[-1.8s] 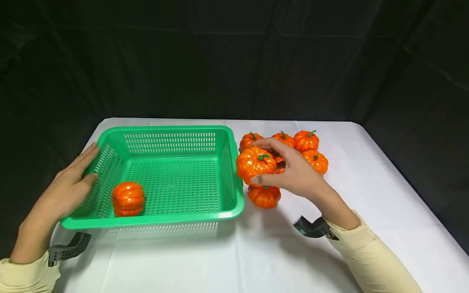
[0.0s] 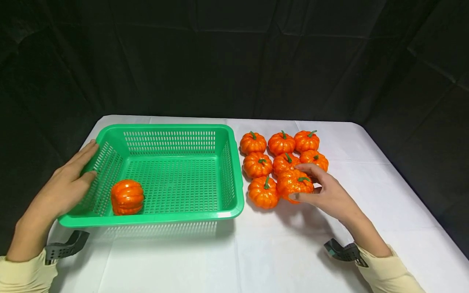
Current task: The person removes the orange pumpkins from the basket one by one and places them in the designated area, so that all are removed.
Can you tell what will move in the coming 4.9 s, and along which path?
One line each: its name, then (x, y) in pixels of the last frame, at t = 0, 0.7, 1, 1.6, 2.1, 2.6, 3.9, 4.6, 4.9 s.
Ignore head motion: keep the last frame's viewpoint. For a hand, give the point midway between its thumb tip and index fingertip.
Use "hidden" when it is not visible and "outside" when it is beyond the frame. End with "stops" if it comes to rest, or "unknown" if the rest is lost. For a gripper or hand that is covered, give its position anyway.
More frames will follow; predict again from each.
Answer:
right hand: (299, 179) (301, 184) (301, 185) (301, 187) (301, 188) (302, 182) (159, 191) (127, 173) (134, 185)

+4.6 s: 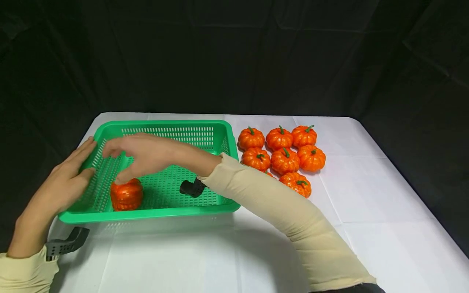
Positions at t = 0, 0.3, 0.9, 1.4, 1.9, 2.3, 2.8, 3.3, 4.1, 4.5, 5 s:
small orange pumpkin: (127, 195) (127, 195) (127, 196) (132, 191) (129, 186) (128, 178) (128, 169) (132, 163) (160, 149) (175, 152) (199, 152)
right hand: (126, 169) (133, 181) (134, 194) (142, 187) (136, 189) (134, 178) (135, 172) (139, 164) (165, 151) (179, 152) (201, 149)

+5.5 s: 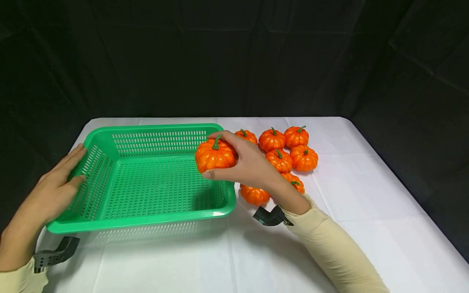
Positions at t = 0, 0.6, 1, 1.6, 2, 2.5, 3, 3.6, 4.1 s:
small orange pumpkin: (215, 158) (237, 160) (252, 161) (274, 158) (284, 159) (295, 160) (306, 164) (316, 172) (318, 177)
right hand: (217, 155) (237, 157) (251, 157) (273, 153) (283, 154) (294, 155) (304, 160) (315, 166) (317, 171)

